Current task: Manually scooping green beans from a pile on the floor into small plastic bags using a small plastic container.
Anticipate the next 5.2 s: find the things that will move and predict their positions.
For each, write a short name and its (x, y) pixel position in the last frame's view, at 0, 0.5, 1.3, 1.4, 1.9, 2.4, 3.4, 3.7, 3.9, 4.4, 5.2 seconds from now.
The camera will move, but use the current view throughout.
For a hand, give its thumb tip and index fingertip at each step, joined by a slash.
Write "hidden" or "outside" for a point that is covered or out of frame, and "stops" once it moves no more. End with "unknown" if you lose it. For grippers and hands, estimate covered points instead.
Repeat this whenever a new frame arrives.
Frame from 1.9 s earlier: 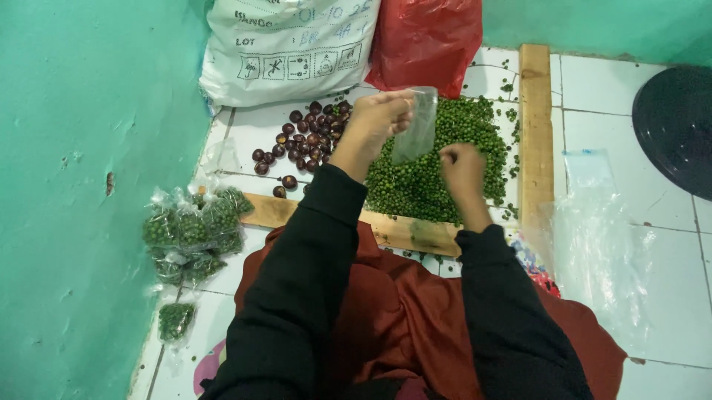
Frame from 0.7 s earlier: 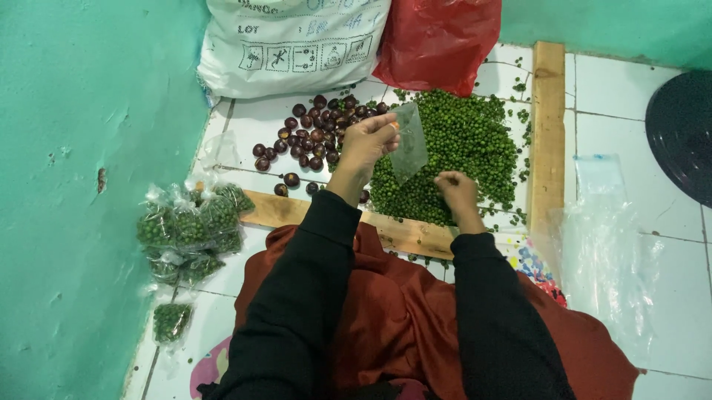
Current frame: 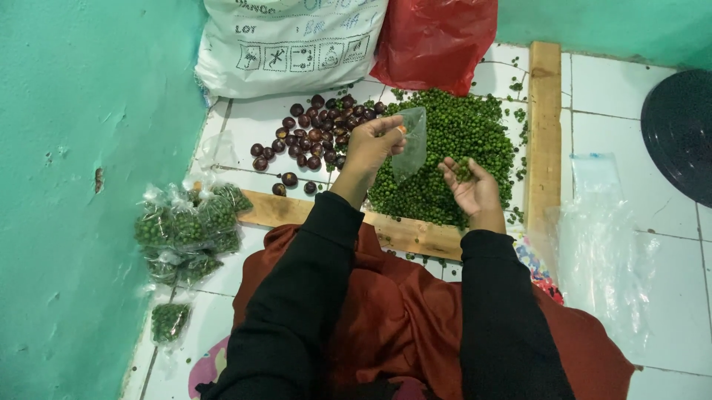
small clear plastic bag: (409, 143) (427, 140) (417, 141) (415, 141) (416, 141) (417, 145) (427, 147) stops
left hand: (404, 133)/(399, 119) (426, 136)/(421, 120) (412, 130)/(408, 113) (412, 131)/(407, 112) (410, 131)/(406, 113) (414, 138)/(411, 118) (424, 141)/(420, 122) (424, 139)/(420, 119) (423, 137)/(418, 118) (421, 135)/(418, 119) (428, 140)/(425, 120)
right hand: (468, 158)/(459, 160) (473, 112)/(468, 100) (442, 153)/(433, 150) (421, 162)/(423, 153) (454, 164)/(458, 159) (465, 162)/(461, 152) (454, 117)/(453, 115) (442, 180)/(452, 167) (440, 181)/(447, 170) (478, 163)/(468, 159) (486, 121)/(481, 113)

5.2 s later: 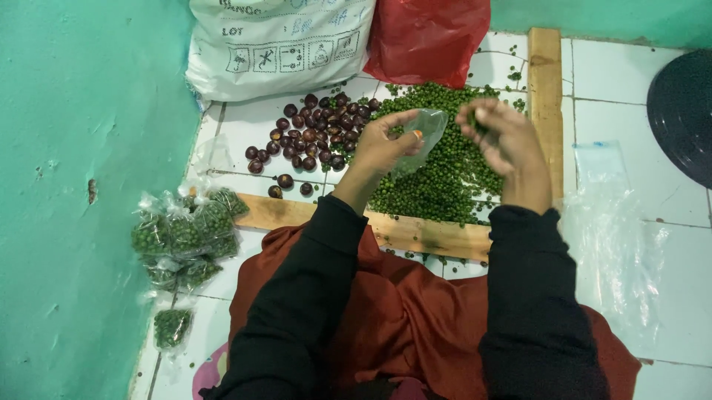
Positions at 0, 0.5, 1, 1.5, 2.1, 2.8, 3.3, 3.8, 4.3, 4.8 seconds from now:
small clear plastic bag: (424, 141) (418, 150) (412, 139) (412, 139) (416, 142) (418, 142) (424, 150) (417, 145) (408, 137) (411, 139)
left hand: (420, 134)/(417, 113) (423, 136)/(417, 117) (407, 126)/(400, 106) (408, 130)/(403, 108) (412, 133)/(408, 112) (415, 132)/(411, 111) (425, 140)/(424, 116) (415, 133)/(410, 109) (400, 125)/(395, 104) (408, 128)/(402, 106)
right hand: (480, 112)/(474, 103) (435, 119)/(414, 119) (431, 192)/(434, 171) (434, 184)/(433, 177) (472, 162)/(462, 155) (464, 145)/(458, 148) (427, 126)/(418, 123) (434, 99)/(429, 99) (424, 188)/(427, 173) (471, 162)/(463, 152)

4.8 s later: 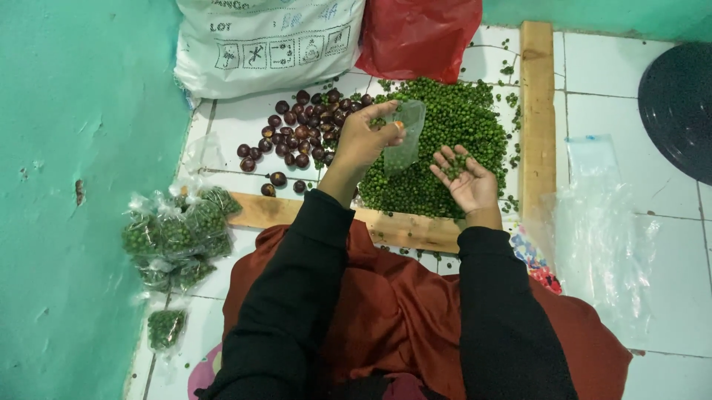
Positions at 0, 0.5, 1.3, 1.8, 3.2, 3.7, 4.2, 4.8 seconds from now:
small clear plastic bag: (405, 136) (411, 139) (418, 146) (406, 143) (415, 138) (416, 137) (419, 140) (425, 143)
left hand: (401, 125)/(395, 102) (410, 130)/(403, 107) (419, 138)/(413, 112) (410, 129)/(405, 105) (408, 131)/(406, 108) (407, 132)/(407, 109) (411, 136)/(408, 113) (414, 141)/(415, 119)
right hand: (465, 158)/(457, 148) (461, 144)/(449, 138) (437, 99)/(416, 97) (419, 138)/(422, 110) (422, 173)/(434, 154) (437, 161)/(438, 155) (489, 143)/(468, 133) (464, 125)/(464, 127)

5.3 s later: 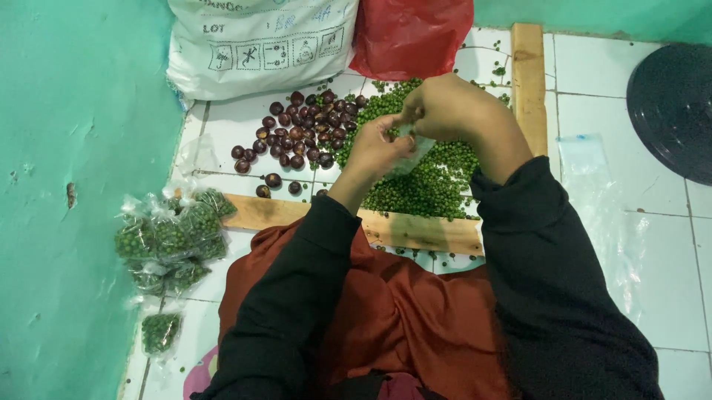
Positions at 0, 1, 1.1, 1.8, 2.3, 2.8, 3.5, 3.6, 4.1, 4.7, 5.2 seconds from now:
small clear plastic bag: (414, 150) (395, 135) (397, 136) (402, 137) (417, 143) (420, 140) (432, 138) (433, 143) (430, 161) (441, 188) (426, 171)
left hand: (415, 142)/(414, 117) (383, 119)/(378, 102) (385, 120)/(379, 103) (395, 127)/(392, 110) (415, 143)/(411, 115) (416, 132)/(419, 110) (438, 78)/(439, 70) (446, 91)/(449, 82) (413, 117)/(410, 130) (440, 128)/(445, 108) (431, 159)/(427, 140)
right hand: (424, 129)/(403, 125) (419, 189)/(430, 172) (422, 186)/(424, 180) (468, 155)/(465, 147) (437, 107)/(428, 103) (462, 116)/(445, 115) (425, 176)/(429, 147) (420, 176)/(421, 145) (451, 153)/(456, 152) (456, 146)/(448, 132) (428, 140)/(429, 137)

